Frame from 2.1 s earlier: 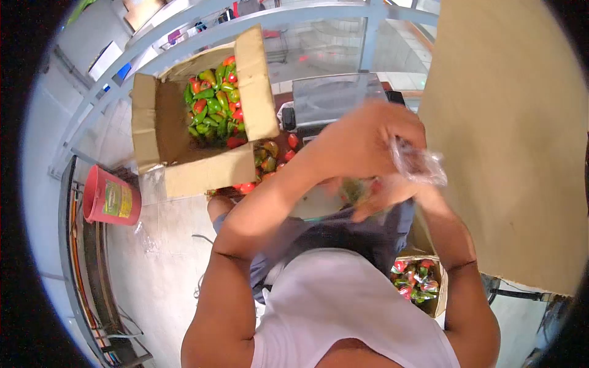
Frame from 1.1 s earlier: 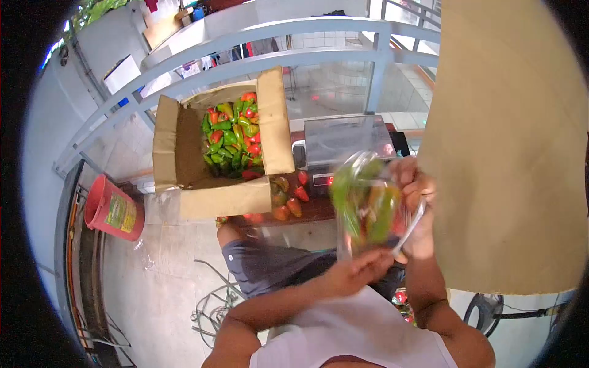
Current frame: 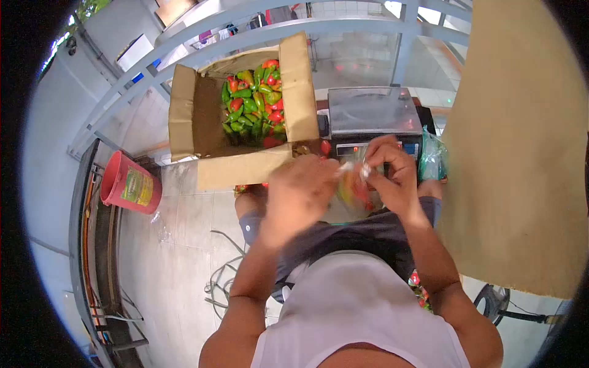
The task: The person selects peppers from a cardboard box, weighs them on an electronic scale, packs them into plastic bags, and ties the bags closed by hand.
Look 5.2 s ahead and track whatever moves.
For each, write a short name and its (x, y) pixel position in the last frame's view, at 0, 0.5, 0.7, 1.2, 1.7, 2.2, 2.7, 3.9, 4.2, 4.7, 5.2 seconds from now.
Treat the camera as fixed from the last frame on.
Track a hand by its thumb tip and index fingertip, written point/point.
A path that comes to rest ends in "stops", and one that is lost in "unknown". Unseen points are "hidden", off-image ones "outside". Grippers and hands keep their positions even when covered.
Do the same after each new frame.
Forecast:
clear bag filled with peppers: (357, 189) (347, 182) (356, 192) (353, 172) (365, 193) (405, 196) (425, 297) hidden hidden hidden hidden
left hand: (336, 187)/(341, 172) (347, 189)/(350, 191) (350, 178)/(352, 175) (368, 184)/(364, 171) (375, 203)/(377, 188) (396, 201)/(389, 175) (354, 192)/(356, 178) (429, 167)/(428, 167) (433, 160)/(431, 158) (431, 166)/(430, 167) (440, 158)/(437, 157)
right hand: (366, 174)/(371, 171) (360, 193)/(357, 175) (364, 181)/(362, 174) (372, 177)/(369, 175) (379, 196)/(380, 194) (430, 206)/(428, 181) (442, 292)/(436, 293) (445, 178)/(447, 170) (434, 172)/(441, 162) (438, 180)/(444, 168) (434, 166)/(437, 156)

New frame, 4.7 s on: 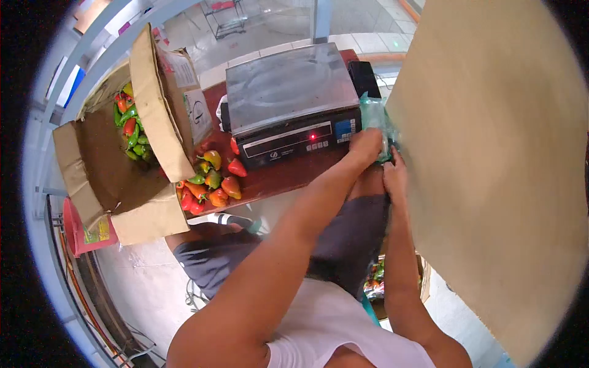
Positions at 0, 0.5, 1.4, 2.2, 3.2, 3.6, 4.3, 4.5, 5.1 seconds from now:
clear plastic bag: hidden hidden (305, 198) (275, 245) (291, 234) (275, 210) (233, 264) (244, 273) (247, 271)
left hand: (375, 144)/(375, 143) (386, 141)/(382, 138) (275, 244)/(275, 239) (246, 260)/(244, 239) (238, 255)/(245, 253) (232, 253)/(238, 257) (237, 266)/(237, 262) (241, 272)/(243, 266) (245, 272)/(246, 269)
right hand: (387, 163)/(394, 145) (380, 144)/(383, 129) (308, 176)/(294, 167) (314, 209)/(290, 211) (396, 197)/(388, 205) (371, 197)/(352, 194) (249, 270)/(247, 261) (250, 269)/(249, 261) (253, 268)/(255, 261)

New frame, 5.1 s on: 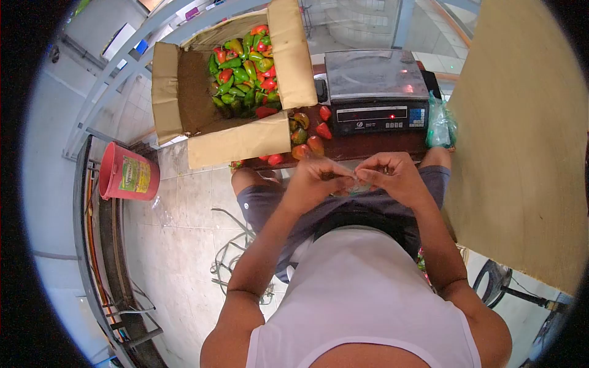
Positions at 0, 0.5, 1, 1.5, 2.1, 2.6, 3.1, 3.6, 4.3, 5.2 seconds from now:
clear plastic bag: (352, 180) (348, 175) (348, 184) (351, 181) (350, 176) (346, 171) (355, 164) (347, 159) (357, 172) (352, 175)
left hand: (350, 180)/(352, 178) (351, 180)/(352, 181) (352, 196)/(350, 195) (336, 189)/(337, 184) (329, 184)/(327, 175) (326, 171)/(322, 169) (339, 179)/(338, 175) (326, 169)/(323, 165) (338, 176)/(333, 171) (340, 188)/(332, 184)
right hand: (361, 174)/(359, 173) (360, 181)/(358, 178) (360, 183)/(361, 186) (363, 165)/(365, 169) (371, 176)/(371, 161) (370, 178)/(369, 159) (367, 168)/(374, 166) (360, 169)/(362, 155) (376, 159)/(378, 145) (371, 168)/(363, 161)

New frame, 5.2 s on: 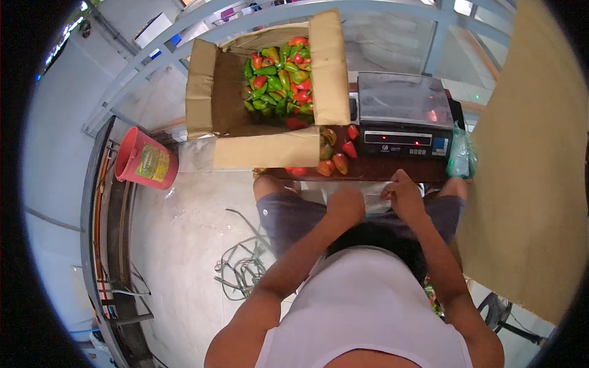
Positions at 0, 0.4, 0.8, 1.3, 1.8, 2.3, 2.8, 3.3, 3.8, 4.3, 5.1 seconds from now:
clear plastic bag: (373, 196) (426, 165) (445, 174) (440, 177) (438, 175) (431, 168) (435, 169) (433, 164) (431, 164) (405, 138) (393, 107)
handful of red and green peppers: hidden hidden hidden hidden hidden hidden hidden hidden (251, 90) (403, 129) (395, 104)
left hand: (360, 207)/(353, 202) (284, 105)/(288, 97) (288, 113)/(291, 106) (296, 98)/(299, 93) (307, 95)/(302, 101) (303, 89)/(297, 97) (298, 110)/(296, 103) (290, 112)/(285, 109) (253, 74)/(263, 77) (410, 111)/(417, 112) (418, 97)/(416, 96)
right hand: (392, 192)/(386, 185) (437, 175)/(439, 164) (449, 179)/(454, 174) (449, 178)/(453, 174) (448, 178)/(451, 176) (451, 177)/(455, 171) (456, 183)/(459, 174) (453, 180)/(457, 171) (447, 180)/(455, 167) (427, 147)/(432, 127) (402, 106)/(412, 86)

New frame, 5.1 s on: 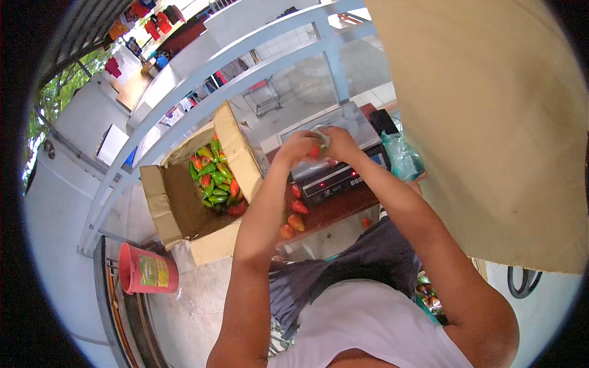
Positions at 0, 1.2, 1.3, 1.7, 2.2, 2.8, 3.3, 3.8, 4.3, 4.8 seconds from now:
clear plastic bag: (316, 155) (345, 172) (340, 177) (326, 177) (321, 180) (319, 137) stops
handful of red and green peppers: (316, 152) (349, 185) (343, 192) (333, 191) (334, 190) (324, 142) stops
green pepper: hidden hidden hidden hidden hidden hidden hidden hidden (188, 183) (308, 107)
red-orange pepper: hidden hidden hidden hidden hidden hidden hidden hidden (173, 188) (294, 114)
left hand: (321, 141)/(323, 139) (333, 168)/(332, 163) (332, 180)/(330, 173) (309, 195)/(301, 186) (288, 197)/(285, 190) (290, 139)/(290, 137) (223, 184)/(222, 181) (234, 196)/(230, 192) (187, 190)/(183, 182) (306, 122)/(292, 109)
right hand: (316, 154)/(318, 131) (360, 149)/(358, 150) (351, 159)/(351, 159) (344, 172)/(333, 169) (338, 172)/(317, 163) (325, 129)/(320, 113) (365, 142)/(360, 130) (394, 180)/(391, 172) (382, 162)/(381, 153) (322, 125)/(318, 109)

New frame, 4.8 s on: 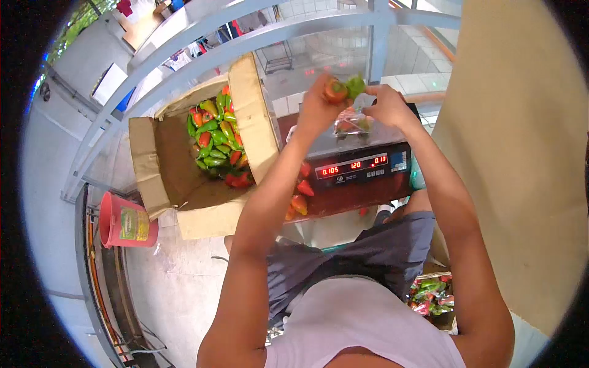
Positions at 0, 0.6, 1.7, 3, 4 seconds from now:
clear plastic bag: (352, 116) (352, 116) (348, 121) (339, 128) (340, 126)
green pepper: (355, 86) (364, 129) stops
red-orange pepper: (336, 90) (307, 77) (268, 108) (214, 191) hidden
left hand: (347, 102)/(335, 83) (332, 92)/(318, 79) (272, 107)/(267, 90) (217, 193)/(217, 183) (219, 196)/(221, 186)
right hand: (363, 111)/(361, 90) (372, 111)/(364, 87) (359, 103)/(355, 95) (348, 119)/(339, 109) (239, 341)/(228, 330)

